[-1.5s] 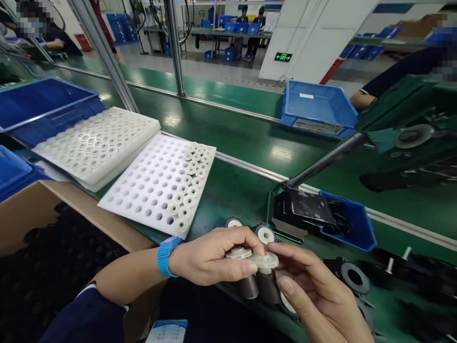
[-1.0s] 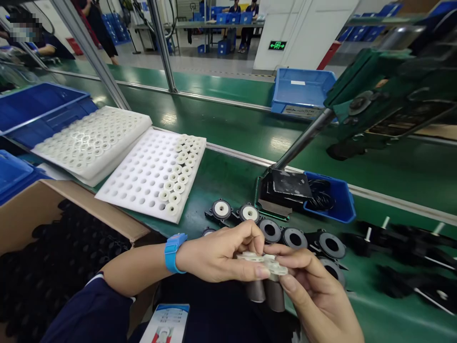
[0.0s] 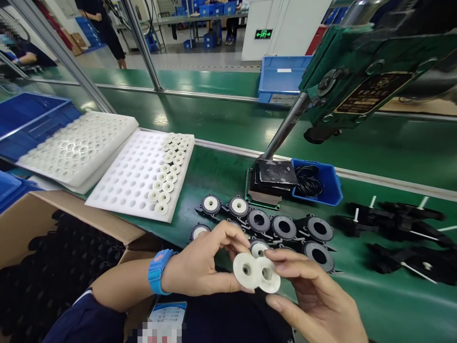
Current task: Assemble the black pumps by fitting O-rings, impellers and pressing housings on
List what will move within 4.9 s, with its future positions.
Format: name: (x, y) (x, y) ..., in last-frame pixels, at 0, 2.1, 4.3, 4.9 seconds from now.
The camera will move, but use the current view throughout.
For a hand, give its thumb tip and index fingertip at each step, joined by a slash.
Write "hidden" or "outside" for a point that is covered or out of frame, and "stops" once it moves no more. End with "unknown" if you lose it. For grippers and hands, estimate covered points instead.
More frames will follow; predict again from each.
white impeller with dark rotor: (246, 271) (260, 220) stops
white impeller with dark rotor: (267, 275) hidden (285, 227) (285, 227)
white impeller with dark rotor: hidden hidden (217, 261) (234, 280)
white impeller with dark rotor: hidden hidden (238, 257) (255, 273)
left hand: (254, 293)/(247, 247) (151, 199)/(153, 189) (253, 217)/(241, 237) (282, 241)/(255, 253)
right hand: (268, 291)/(274, 274) (209, 215)/(205, 200) unknown

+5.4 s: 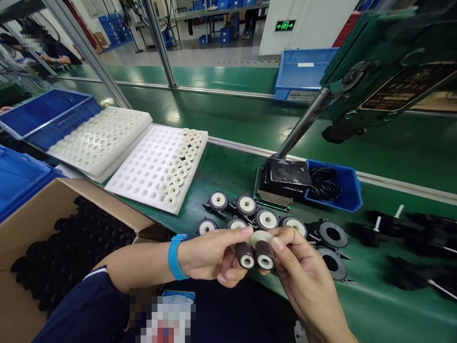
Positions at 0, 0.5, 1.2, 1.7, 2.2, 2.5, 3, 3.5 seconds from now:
white impeller with dark rotor: (244, 253) (250, 263) (301, 307) (348, 226) (342, 237) (335, 241) stops
white impeller with dark rotor: (264, 252) (281, 272) (334, 333) (356, 276) (353, 283) stops
left hand: (257, 225)/(260, 264) (264, 288)/(268, 249) (309, 312)/(342, 299) (358, 242)/(372, 226) (344, 233)/(361, 237) (350, 290)/(365, 230) (287, 271)/(306, 236) (339, 302)/(350, 270)
right hand: (275, 240)/(274, 251) (281, 281)/(289, 268) outside/(335, 305) (357, 283)/(366, 260) (370, 294)/(372, 268) (384, 283)/(379, 254) (346, 250)/(330, 228) outside

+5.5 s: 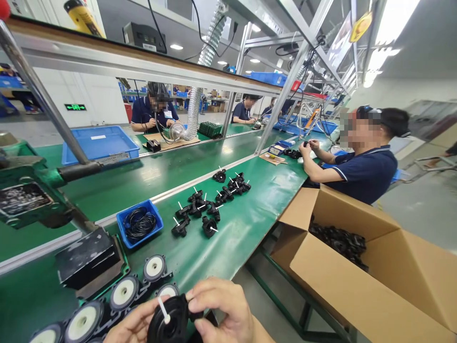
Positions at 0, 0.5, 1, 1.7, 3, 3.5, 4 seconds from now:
black pump housing cover with white shaft: (174, 319) (155, 332) (199, 283) (179, 290) (170, 307) (174, 308) (153, 321)
black cylindrical pump body: (152, 301) (152, 301) (152, 301) (167, 317) (169, 321) (173, 322) (150, 335)

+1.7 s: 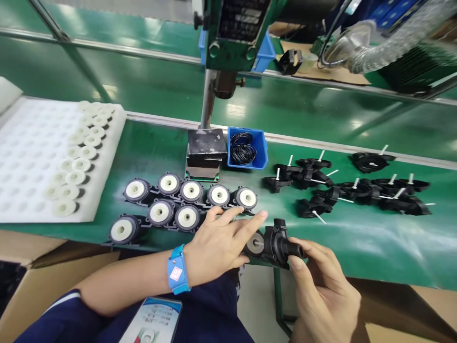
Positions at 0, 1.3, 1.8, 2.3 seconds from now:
black pump housing cover with white shaft: (278, 245) (257, 244) (253, 243) (272, 261)
black cylindrical pump body: (253, 249) (249, 250) (248, 251) (270, 272)
left hand: (249, 253)/(263, 214) (248, 255)/(251, 228) (246, 256)/(259, 232) (275, 313)/(303, 250)
right hand: (290, 254)/(288, 240) (249, 256)/(266, 236) (242, 250)/(254, 229) (255, 273)/(284, 244)

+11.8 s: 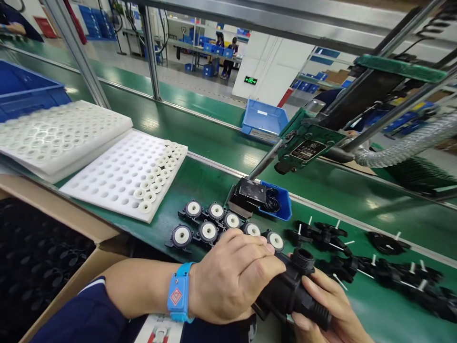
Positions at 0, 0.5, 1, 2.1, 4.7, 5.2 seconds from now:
black pump housing cover with white shaft: (300, 288) (307, 301) (299, 302) (284, 273) (269, 180) (268, 178)
black cylindrical pump body: (273, 284) (275, 290) (274, 297) (260, 266) (263, 189) (262, 187)
left hand: (265, 281)/(287, 268) (291, 338)/(288, 269) (279, 319)/(284, 273) (276, 302)/(271, 247) (269, 195)/(265, 171) (269, 195)/(265, 171)
right hand: (288, 304)/(299, 280) (283, 318)/(296, 265) (278, 305)/(288, 278) (270, 292)/(277, 244) unknown

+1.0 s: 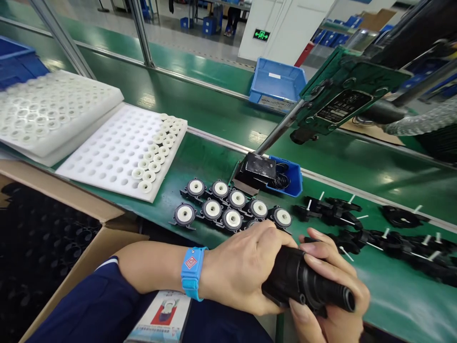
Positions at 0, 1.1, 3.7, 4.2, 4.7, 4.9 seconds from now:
black pump housing cover with white shaft: (314, 284) (298, 254) (281, 152) (281, 150) (285, 149) (288, 149)
black cylindrical pump body: (283, 276) (269, 245) (273, 163) (273, 161) (276, 163) (280, 162)
left hand: (288, 296)/(298, 253) (286, 281)/(282, 225) (280, 170)/(276, 142) (280, 170)/(276, 142) (275, 172)/(269, 130) (263, 181)/(260, 132)
right hand: (289, 286)/(303, 259) (280, 273)/(291, 223) unknown

